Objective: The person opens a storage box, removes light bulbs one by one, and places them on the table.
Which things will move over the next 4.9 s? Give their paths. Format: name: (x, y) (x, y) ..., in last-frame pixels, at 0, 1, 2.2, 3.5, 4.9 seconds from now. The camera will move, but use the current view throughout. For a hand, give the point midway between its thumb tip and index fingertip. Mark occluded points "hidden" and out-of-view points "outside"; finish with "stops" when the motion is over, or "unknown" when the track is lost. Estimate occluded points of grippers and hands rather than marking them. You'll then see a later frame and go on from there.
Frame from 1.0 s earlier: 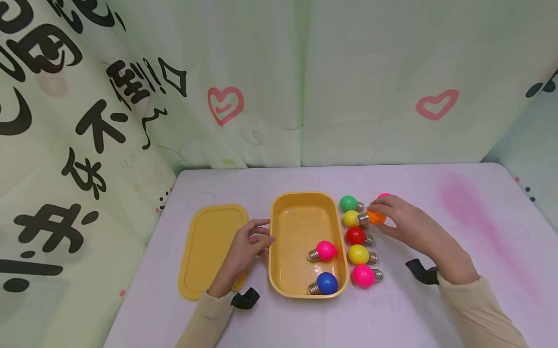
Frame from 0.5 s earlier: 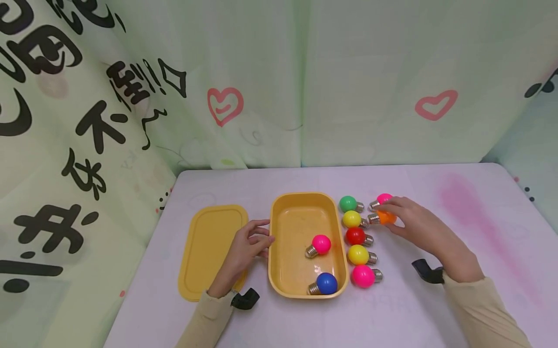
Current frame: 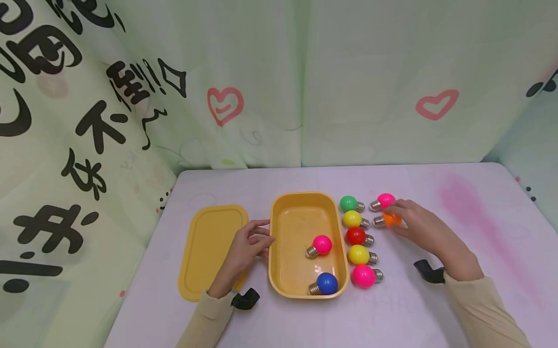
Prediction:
pink light bulb: (320, 246) (320, 246) (320, 246) (323, 253) (335, 238)
right hand: (391, 223) (394, 223) (358, 230) (326, 254) (338, 245)

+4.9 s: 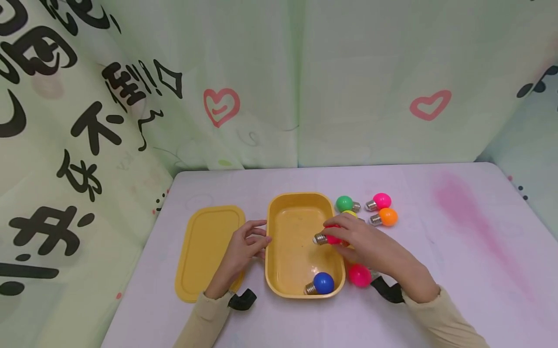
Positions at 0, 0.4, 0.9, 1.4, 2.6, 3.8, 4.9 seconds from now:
pink light bulb: (330, 238) (351, 229) (375, 226) (388, 231) stops
right hand: (334, 244) (355, 235) (376, 232) (385, 236) (386, 240) (336, 257) (319, 278)

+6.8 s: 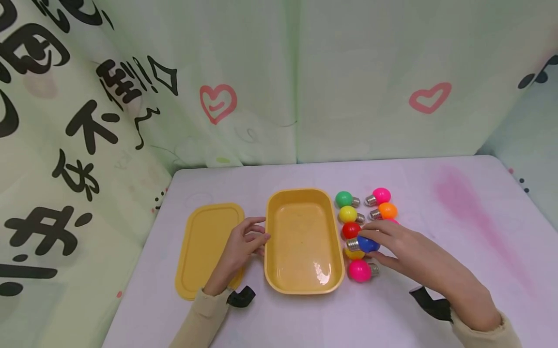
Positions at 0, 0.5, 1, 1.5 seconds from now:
blue light bulb: (364, 244) (386, 247) (394, 248) (393, 251)
right hand: (370, 250) (387, 250) (396, 254) (395, 255)

